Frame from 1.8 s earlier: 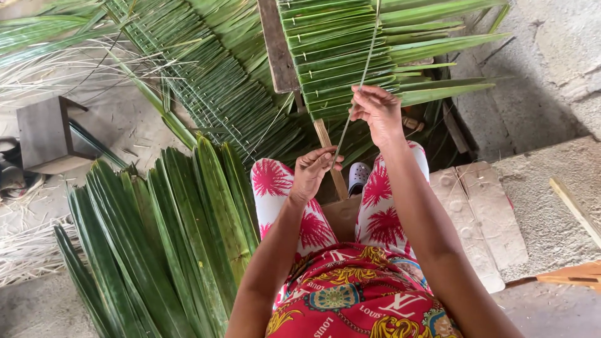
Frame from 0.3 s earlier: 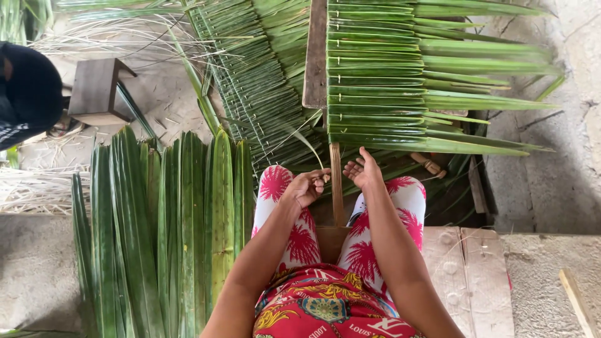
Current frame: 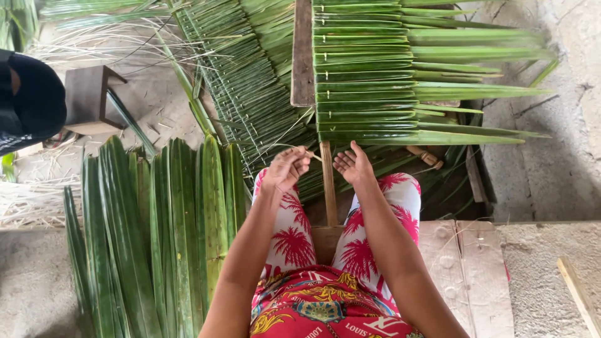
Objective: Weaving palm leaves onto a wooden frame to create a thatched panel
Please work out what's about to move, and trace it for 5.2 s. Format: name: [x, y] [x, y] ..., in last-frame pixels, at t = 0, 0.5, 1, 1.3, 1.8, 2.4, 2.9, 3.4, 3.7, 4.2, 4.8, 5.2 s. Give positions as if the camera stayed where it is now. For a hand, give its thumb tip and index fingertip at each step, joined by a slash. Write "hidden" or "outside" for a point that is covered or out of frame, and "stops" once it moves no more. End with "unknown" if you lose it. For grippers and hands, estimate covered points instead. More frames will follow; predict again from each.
thin pale green binding strip: [277, 145] [259, 106] [268, 116] [274, 128] [287, 154] [291, 153] [274, 139] [280, 152] [292, 174] [296, 172] [264, 138] [282, 169]
palm thatch panel on a wooden stick: [380, 70] [377, 74] [377, 77] [377, 78] [372, 80] [373, 79] [372, 79] [370, 78] [371, 77] [376, 77] [370, 78] [370, 78]
left hand: [303, 149]/[304, 147] [316, 106]/[314, 107] [321, 97]/[319, 98] [322, 96]/[320, 98] [326, 100]/[323, 99] [324, 97]/[321, 97] [321, 100]/[320, 102] [325, 110]/[322, 108] [312, 133]/[317, 124] [310, 134]/[316, 140] [296, 140]/[299, 136] [319, 139]/[323, 133]
right hand: [352, 139]/[347, 150] [348, 125]/[343, 140] [343, 119]/[337, 129] [341, 119]/[338, 129] [339, 121]/[335, 131] [338, 119]/[334, 128] [337, 120]/[334, 129] [336, 121]/[331, 128] [337, 123]/[331, 127] [334, 123]/[335, 127] [331, 122]/[332, 128] [329, 124]/[331, 130]

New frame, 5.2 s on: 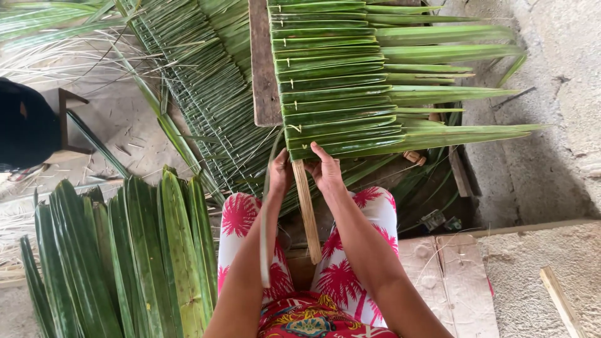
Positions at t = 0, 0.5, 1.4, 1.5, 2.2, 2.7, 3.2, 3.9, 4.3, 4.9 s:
thin pale green binding strip: [266, 192] [269, 189] [267, 181] [261, 180] [273, 188] [311, 208] [313, 231] [327, 201] [318, 166] [312, 154]
left hand: [302, 156]/[305, 150] [302, 152]/[304, 148] [289, 154]/[292, 153] [302, 154]/[306, 150] [311, 168]/[307, 167] [327, 267]/[321, 269] outside [325, 138]/[327, 135] [330, 108]/[328, 110] [317, 112]/[321, 100]
right hand: [311, 141]/[313, 146] [311, 140]/[315, 146] [307, 139]/[308, 151] [308, 140]/[310, 151] [307, 144]/[309, 157] [316, 153]/[315, 158] [315, 158]/[314, 163] [318, 149]/[326, 160] stops

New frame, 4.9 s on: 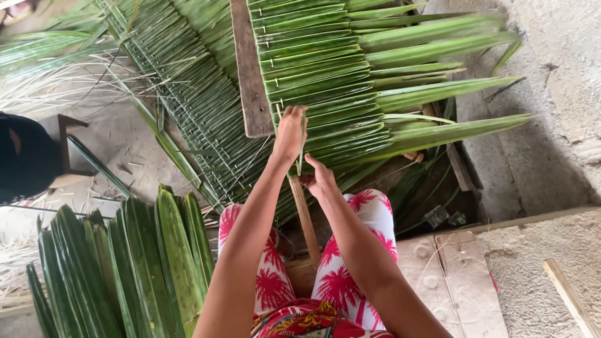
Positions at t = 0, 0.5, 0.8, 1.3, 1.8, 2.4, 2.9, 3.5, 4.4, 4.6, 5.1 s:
thin pale green binding strip: [300, 161] [298, 151] [298, 151] [298, 151] [344, 162] [339, 146] [331, 140] [325, 139] [338, 135] [332, 136] [329, 138]
palm thatch panel on a wooden stick: [338, 89] [326, 92] stops
left hand: [304, 119]/[307, 108] [251, 182]/[251, 173] [264, 174]/[266, 172] [275, 167]/[280, 166] [274, 168]/[280, 168] [264, 158]/[271, 155] [261, 157]/[274, 152] [262, 155]/[276, 152] [289, 161]/[280, 142] [291, 161]/[280, 141] [294, 155]/[286, 139]
right hand: [304, 152]/[313, 164] [332, 165]/[333, 175] [326, 146]/[320, 141] [273, 142]/[251, 132] [308, 142]/[306, 136] [329, 142]/[328, 135] [321, 134]/[320, 132] [303, 130]/[301, 126] [307, 142]/[314, 138] [300, 145]/[308, 140] [302, 148]/[309, 142]

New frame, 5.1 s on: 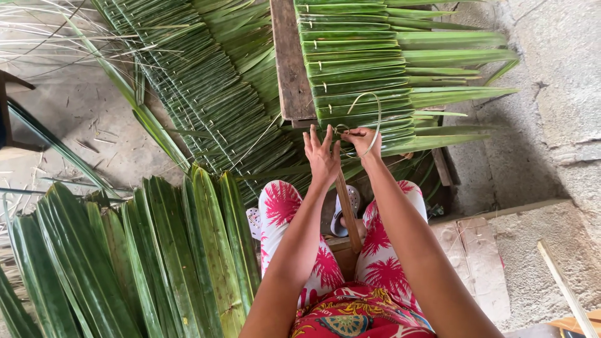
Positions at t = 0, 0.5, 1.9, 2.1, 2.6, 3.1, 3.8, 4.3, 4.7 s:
left hand: [339, 143]/[332, 125] [343, 133]/[340, 127] [340, 138]/[339, 132] [337, 135]/[335, 133] [337, 136]/[328, 132] [332, 142]/[332, 139] [329, 149]/[336, 142] [321, 148]/[330, 138] [315, 156]/[324, 147]
right hand: [340, 135]/[346, 130] [338, 141]/[343, 136] [336, 139]/[338, 133] [335, 138]/[338, 132] [342, 144]/[342, 129] [346, 142]/[351, 139] [347, 131]/[350, 128] [370, 161]/[363, 144] [354, 167]/[344, 142]

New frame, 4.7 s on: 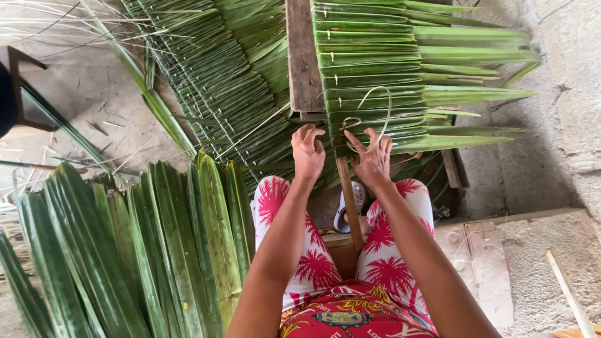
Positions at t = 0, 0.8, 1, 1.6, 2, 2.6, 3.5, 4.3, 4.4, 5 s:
thin pale green binding strip: [388, 120] [390, 127] [387, 128] [395, 179] [397, 182] [409, 170] stops
palm thatch panel on a wooden stick: [383, 78] [383, 78] [383, 78] [389, 83] [390, 83] [405, 79] [400, 83] [389, 72] [385, 65] [381, 50]
left hand: [315, 143]/[324, 134] [380, 159]/[384, 142] [386, 159]/[387, 154] [389, 206]/[389, 216] [389, 211]/[388, 220] [342, 211]/[332, 202] [349, 207]/[348, 206] [346, 205]/[341, 195] [349, 202]/[344, 194] [348, 208]/[349, 203]
right hand: [355, 157]/[345, 131] [353, 143]/[344, 129] [353, 148]/[347, 130] [354, 148]/[347, 127] [356, 151]/[346, 127] [369, 161]/[363, 131] [350, 196]/[350, 198] [340, 174]/[339, 178] [338, 171]/[337, 176] [348, 161]/[346, 162]

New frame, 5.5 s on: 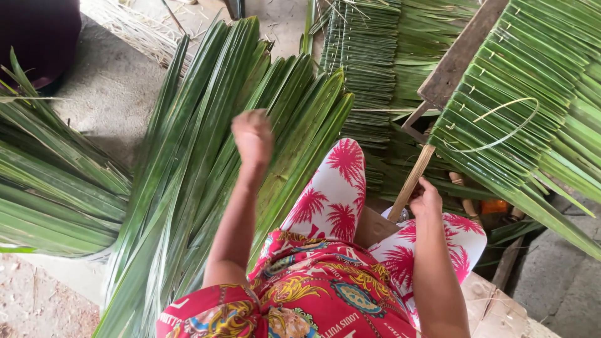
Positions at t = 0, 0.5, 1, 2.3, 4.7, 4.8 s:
palm thatch panel on a wooden stick: [531, 99] [530, 99] [533, 100] [534, 107] [542, 102] [548, 105]
single long green palm leaf: hidden [206, 178] [203, 176] [204, 173] outside outside
left hand: [268, 117]/[268, 112] [235, 133]/[231, 128] [220, 127]/[221, 124] [224, 125]/[222, 122] outside outside
right hand: [422, 175]/[421, 177] [419, 177]/[418, 177] [421, 178]/[419, 179] [420, 180]/[419, 182] [431, 186]/[427, 180] [431, 185]/[429, 180]

